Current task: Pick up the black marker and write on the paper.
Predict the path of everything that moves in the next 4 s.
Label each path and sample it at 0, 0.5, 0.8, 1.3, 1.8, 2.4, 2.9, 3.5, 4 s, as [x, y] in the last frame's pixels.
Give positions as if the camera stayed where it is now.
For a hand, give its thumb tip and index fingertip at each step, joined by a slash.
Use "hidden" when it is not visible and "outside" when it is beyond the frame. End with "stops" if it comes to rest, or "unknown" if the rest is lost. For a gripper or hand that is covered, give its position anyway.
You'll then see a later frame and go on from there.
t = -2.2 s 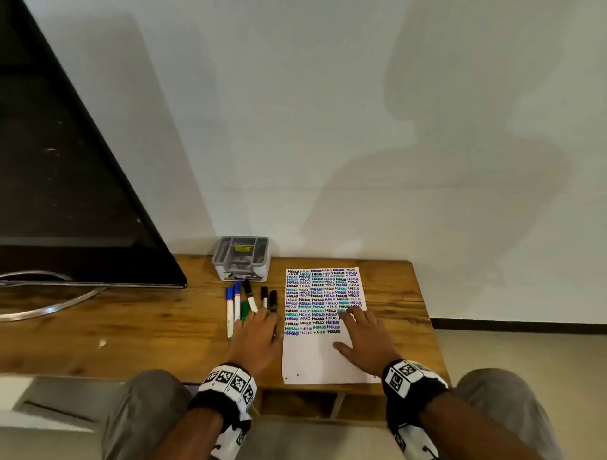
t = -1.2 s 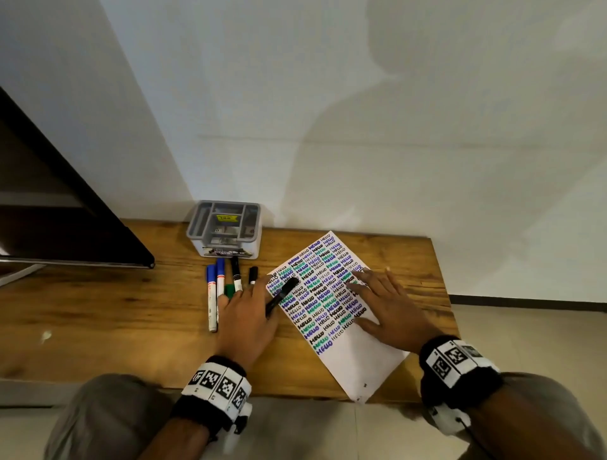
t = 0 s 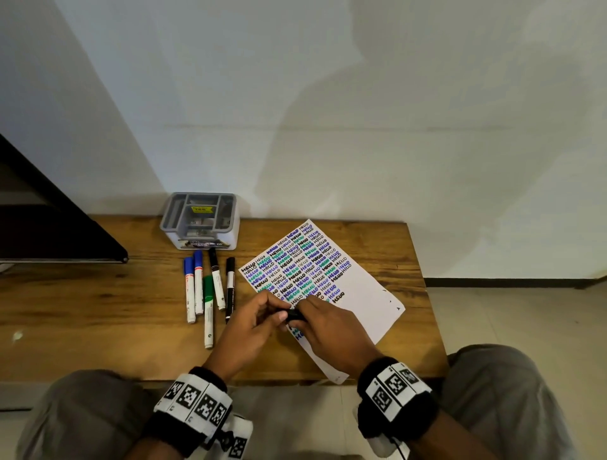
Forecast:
white paper with HELLO writing: [322, 298] [322, 298] [322, 298] [322, 298] [316, 301] [305, 312] stops
all-black marker: [300, 315] [310, 309] [306, 291] [371, 235] [379, 228] [373, 276] [348, 299] stops
black marker cap: [286, 314] [277, 305] [275, 303] [359, 247] stops
left hand: [284, 316]/[286, 312] [273, 310]/[275, 301] [274, 308]/[270, 289] [294, 304]/[298, 279] [296, 319]/[296, 288] [298, 335]/[300, 302] [296, 340]/[298, 306] [296, 335]/[298, 306] [297, 335]/[302, 307]
right hand: [291, 320]/[294, 310] [292, 314]/[303, 309] [283, 299]/[287, 293] [360, 248]/[364, 242] [376, 228]/[376, 242] [351, 282]/[345, 267] [331, 299]/[333, 294] [332, 301]/[338, 297] [331, 302]/[335, 299]

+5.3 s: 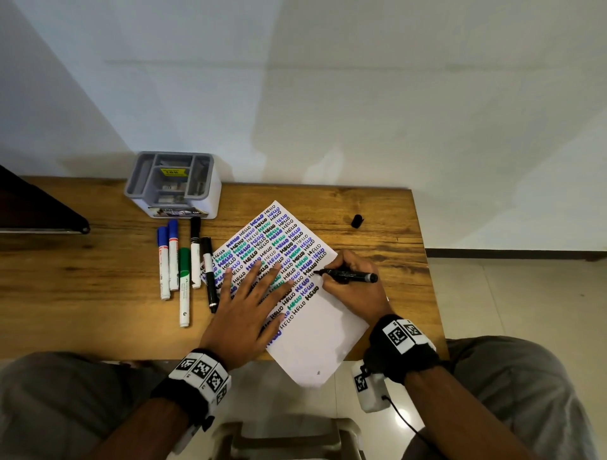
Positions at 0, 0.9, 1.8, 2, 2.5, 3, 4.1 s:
all-black marker: [347, 275] [350, 274] [349, 273] [379, 254] [368, 220] [348, 276] [303, 292]
black marker cap: [357, 221] [357, 221] [357, 221] [357, 221] [356, 220] [297, 283] [245, 294]
left hand: [283, 314]/[289, 282] [282, 315]/[289, 283] [282, 314]/[289, 284] [283, 314]/[290, 283] [282, 314]/[288, 280] [286, 294]/[286, 260] [249, 306]/[243, 289]
right hand: [324, 276]/[331, 274] [328, 274]/[336, 274] [328, 275]/[336, 274] [350, 252]/[353, 250] [347, 227]/[355, 202] [308, 281]/[318, 251] [281, 289]/[285, 285]

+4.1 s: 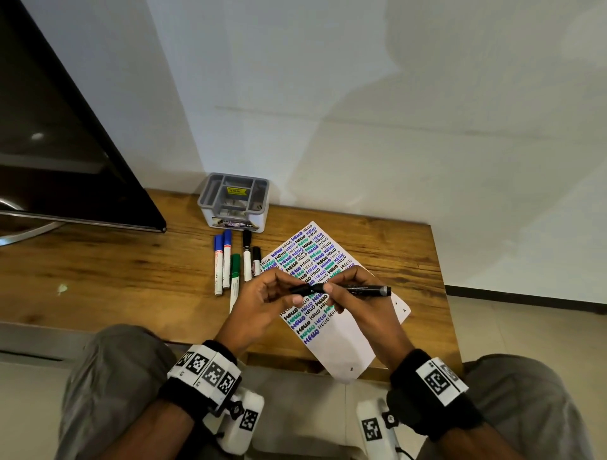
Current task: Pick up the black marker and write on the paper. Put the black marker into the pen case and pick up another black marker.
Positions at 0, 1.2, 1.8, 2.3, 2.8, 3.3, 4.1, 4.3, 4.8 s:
all-black marker: [349, 290] [292, 270] [274, 178] [260, 187] [262, 192] stops
black marker with silver band: [257, 266] [257, 266] [257, 266] [257, 266] [256, 277] [288, 269] [325, 307] [326, 307] [347, 288]
black marker cap: [300, 289] [270, 266] [257, 186] [252, 195] hidden hidden hidden hidden hidden
black marker cap: [257, 253] [257, 253] [257, 253] [257, 253] [255, 253] [271, 244] [313, 304] [315, 305] [313, 293]
left hand: [301, 300]/[298, 286] [273, 270]/[274, 261] [233, 232]/[229, 200] [236, 235]/[232, 207] [238, 232]/[242, 218] [260, 246]/[259, 225] [315, 297]/[316, 300] [317, 299]/[313, 301] [305, 295]/[307, 289]
right hand: [330, 287]/[333, 286] [302, 267]/[298, 282] [271, 179]/[269, 176] [268, 187]/[268, 176] [248, 280]/[264, 280] [289, 276]/[298, 277] [323, 314]/[316, 298] [324, 313]/[322, 300] [327, 293]/[328, 287]

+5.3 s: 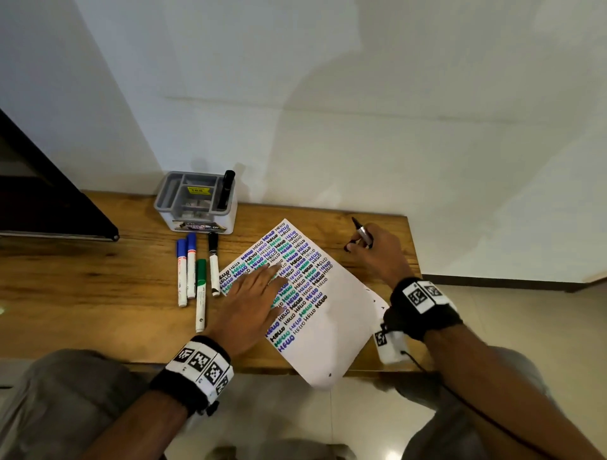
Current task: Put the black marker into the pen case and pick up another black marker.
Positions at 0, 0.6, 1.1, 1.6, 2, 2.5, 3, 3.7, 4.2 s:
black marker with silver band: [364, 234] [367, 254] [384, 265] [353, 289] stops
right hand: [350, 246]/[355, 241] [367, 240]/[364, 221] [364, 257]/[352, 270] [334, 288]/[335, 284] [332, 293]/[336, 291] [332, 292]/[334, 289] [332, 294]/[336, 291] [333, 290]/[337, 289] [335, 289]/[338, 287]

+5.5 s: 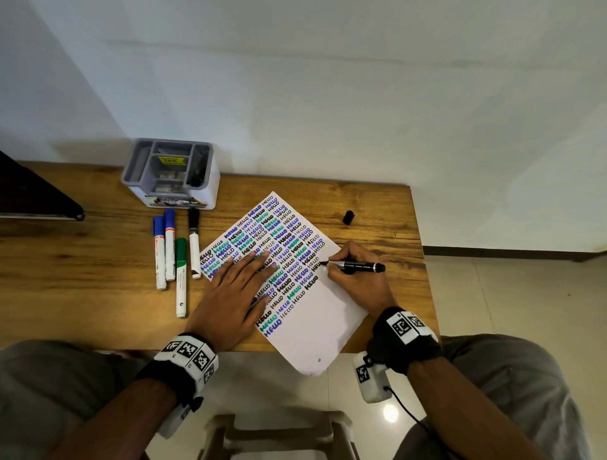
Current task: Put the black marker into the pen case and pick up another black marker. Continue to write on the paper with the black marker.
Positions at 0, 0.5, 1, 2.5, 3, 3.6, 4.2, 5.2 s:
black marker with silver band: [354, 266] [369, 251] [358, 208] [326, 279] [298, 288] [283, 285] [237, 217] [203, 161]
black marker cap: [348, 217] [348, 217] hidden [254, 285] [248, 286] [245, 283] [220, 203] hidden
left hand: [268, 296]/[274, 266] [267, 296]/[274, 265] [267, 296]/[274, 266] [245, 303]/[245, 289] [242, 303]/[239, 289] [236, 300]/[235, 286] [181, 229]/[178, 208] [168, 222]/[159, 187]
right hand: [330, 267]/[337, 268] [342, 249]/[346, 249] [341, 216]/[343, 194] [297, 281]/[292, 280] [278, 291]/[273, 287] [282, 295]/[273, 284] [224, 232]/[235, 227] [221, 181]/[212, 156]

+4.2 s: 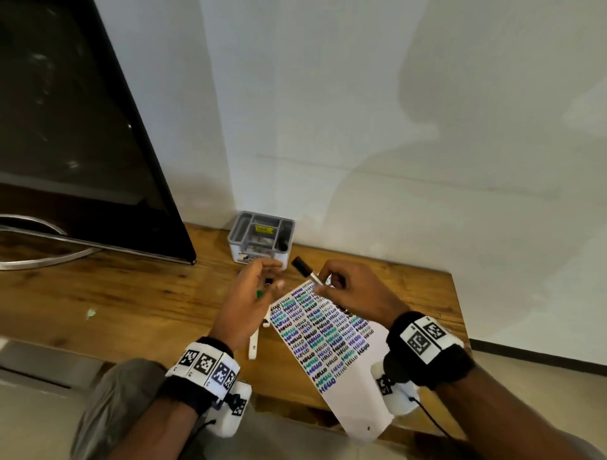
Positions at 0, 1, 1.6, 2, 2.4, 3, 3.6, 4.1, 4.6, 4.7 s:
black marker with silver band: [317, 280] [289, 234] stops
white marker with black ends: [267, 307] [267, 307] [265, 296] [283, 303] [330, 343] [349, 350] [345, 347] [346, 352] [356, 348] [373, 340]
long black marker cap: [270, 276] [270, 276] [268, 274] [279, 279] [310, 328] [336, 345] [331, 343] [332, 348] [328, 337] [322, 335]
left hand: [282, 282]/[283, 266] [257, 276]/[255, 249] [251, 299]/[257, 291] [256, 280]/[255, 269] [305, 313]/[311, 316] [336, 343]/[337, 341] [332, 341]/[336, 340] [336, 343]/[332, 347] [329, 336]/[332, 336] [321, 334]/[325, 334]
right hand: [313, 289]/[320, 286] [307, 250]/[303, 231] [259, 290]/[273, 301] [280, 305]/[289, 308] [323, 350]/[336, 341] [343, 356]/[343, 342] [339, 356]/[343, 348] [334, 361]/[344, 351] [336, 352]/[352, 351] [347, 342]/[354, 339]

